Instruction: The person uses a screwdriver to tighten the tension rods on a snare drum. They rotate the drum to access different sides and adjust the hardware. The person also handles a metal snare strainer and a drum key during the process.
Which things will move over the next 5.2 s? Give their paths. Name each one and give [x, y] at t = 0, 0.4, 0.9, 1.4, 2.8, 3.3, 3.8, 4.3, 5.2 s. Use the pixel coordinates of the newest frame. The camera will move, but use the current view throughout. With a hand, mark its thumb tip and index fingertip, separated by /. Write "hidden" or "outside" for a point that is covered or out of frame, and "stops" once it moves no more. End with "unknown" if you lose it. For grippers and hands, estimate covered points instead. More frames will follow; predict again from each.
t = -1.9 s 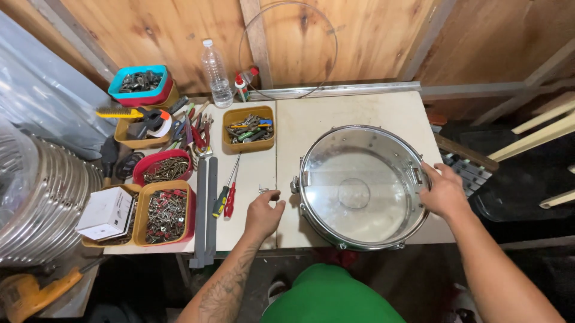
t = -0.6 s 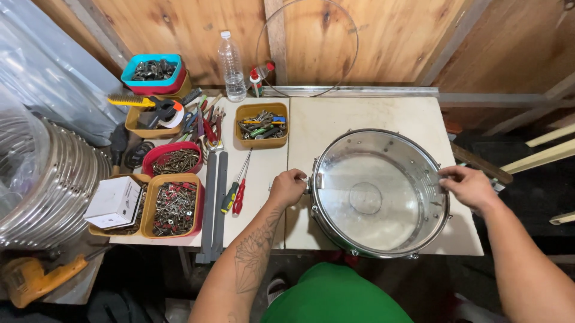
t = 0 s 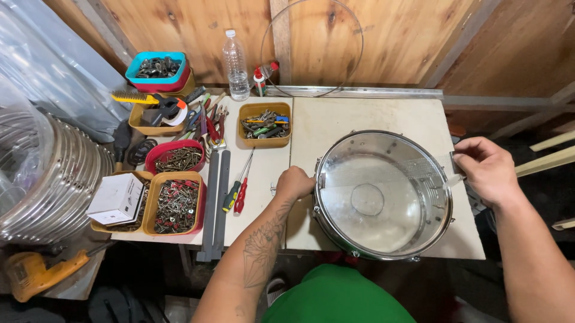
metal snare wire strip: [388, 174] [390, 172] [389, 170] [389, 169] [382, 187] [385, 190] stops
left hand: [311, 182]/[305, 189] [308, 183]/[305, 187] [309, 181]/[309, 186] [312, 180]/[309, 183] [313, 190]/[315, 178] [321, 181]/[304, 190] [308, 181]/[301, 188] [309, 182]/[306, 184] [315, 179]/[306, 187]
right hand: [455, 156]/[456, 149] [457, 152]/[459, 146] [454, 147]/[458, 144] [452, 142]/[457, 139] [435, 203]/[445, 188] [440, 199]/[454, 212] [443, 201]/[451, 214] [443, 201]/[452, 214] [446, 199]/[462, 211]

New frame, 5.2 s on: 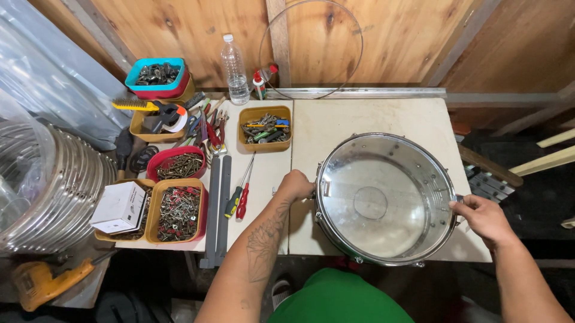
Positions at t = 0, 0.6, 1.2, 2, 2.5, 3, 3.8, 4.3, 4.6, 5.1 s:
metal snare wire strip: [390, 195] [390, 195] [390, 195] [392, 195] [391, 193] [392, 191] [394, 195] [399, 193] [402, 187] [394, 187]
left hand: [317, 185]/[308, 193] [311, 189]/[309, 193] [317, 186]/[308, 196] [311, 187]/[309, 194] [299, 242]/[295, 239] [315, 202]/[311, 188] [325, 193]/[327, 186] [319, 192]/[333, 185] [317, 193]/[322, 186] [326, 199]/[324, 188]
right hand: [451, 203]/[467, 215] [451, 201]/[461, 213] [452, 201]/[459, 212] [453, 199]/[461, 211] [452, 200]/[454, 211] [453, 198]/[457, 205] [458, 201]/[464, 206] [463, 196]/[465, 197] [469, 181]/[471, 181] [458, 185]/[458, 192]

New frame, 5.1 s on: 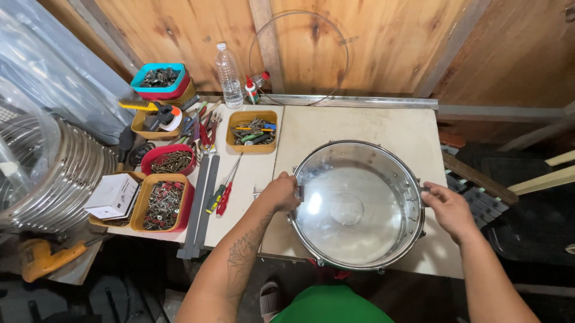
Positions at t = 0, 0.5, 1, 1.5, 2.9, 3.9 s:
left hand: [295, 201]/[295, 190] [296, 200]/[295, 198] [285, 199]/[287, 191] [292, 200]/[291, 188] [296, 196]/[293, 196] [276, 186]/[280, 185]
right hand: [423, 195]/[424, 202] [419, 200]/[420, 202] [425, 195]/[424, 200] [421, 199]/[419, 204] [412, 199]/[417, 201] [415, 201]/[417, 203]

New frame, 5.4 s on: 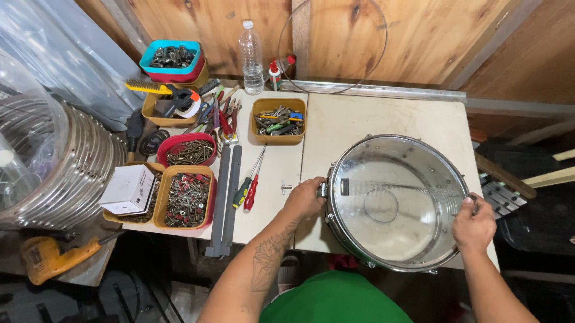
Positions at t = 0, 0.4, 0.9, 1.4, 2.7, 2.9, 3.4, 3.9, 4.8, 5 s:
metal snare wire strip: [404, 194] [404, 194] [404, 187] [403, 190] [297, 190] [243, 198] [185, 195] [175, 191] [170, 186] [170, 186]
left hand: [325, 201]/[325, 179] [339, 197]/[337, 181] [344, 188]/[332, 189] [346, 185]/[338, 186] [225, 187]/[227, 188] [173, 217]/[169, 230] [151, 246]/[159, 249] [153, 240]/[157, 242] [206, 220]/[195, 214] [274, 204]/[269, 191]
right hand: [470, 200]/[473, 197] [469, 200]/[471, 199] [468, 199]/[471, 197] [466, 198]/[469, 197] [385, 197]/[381, 196] [320, 173]/[318, 173] [205, 133]/[195, 139] [176, 125]/[178, 112] [452, 184]/[448, 181] [452, 228]/[457, 222]

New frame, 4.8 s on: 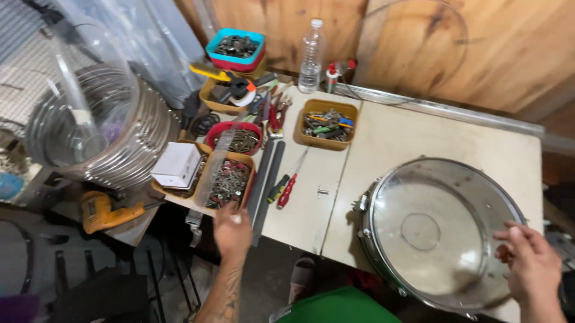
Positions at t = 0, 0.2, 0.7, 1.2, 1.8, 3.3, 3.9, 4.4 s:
snare drum: [442, 236] [442, 236] [442, 236] [439, 225] [435, 205] [436, 204] [455, 210] [450, 208]
small metal drum key: [323, 192] [323, 192] hidden hidden [365, 197] [369, 203] hidden hidden
left hand: [243, 210]/[233, 203] [309, 209]/[306, 194] [311, 198]/[316, 192] [307, 201]/[311, 193] [359, 202]/[370, 193] [372, 210]/[366, 201] [384, 221]/[377, 202] [327, 117]/[332, 114]
right hand: [513, 229]/[508, 225] [503, 277]/[510, 272] [454, 316]/[473, 303] [451, 302]/[458, 291] [444, 276]/[454, 269] [440, 277]/[450, 268] [473, 277]/[474, 271] [448, 314]/[451, 308]

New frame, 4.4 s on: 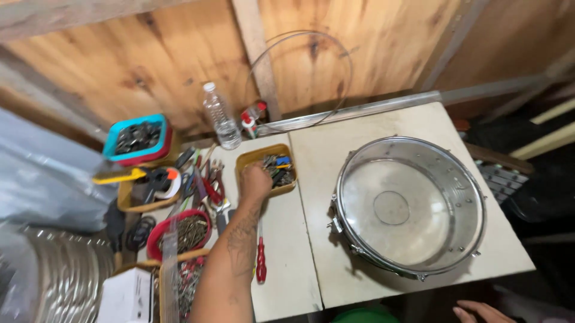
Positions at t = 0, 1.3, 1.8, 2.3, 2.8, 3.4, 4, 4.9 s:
snare drum: [409, 207] [409, 207] [415, 208] [416, 209] [416, 209] [421, 203] [421, 198] [424, 202]
long metal socket wrench: hidden [296, 220] [333, 267] [359, 271] [365, 273] [390, 278] [409, 262] [387, 237]
left hand: [263, 171]/[266, 165] [289, 239]/[287, 231] [322, 283]/[324, 276] [370, 304]/[362, 298] [374, 309]/[377, 299] [361, 220]/[339, 203] [365, 226]/[339, 206] [370, 229]/[342, 208]
right hand: [458, 305]/[457, 297] [444, 286]/[441, 280] [440, 284]/[438, 277] [360, 287]/[355, 287] [360, 284]/[357, 278] [398, 312]/[391, 275] [439, 272]/[429, 269] [390, 220]/[379, 213]

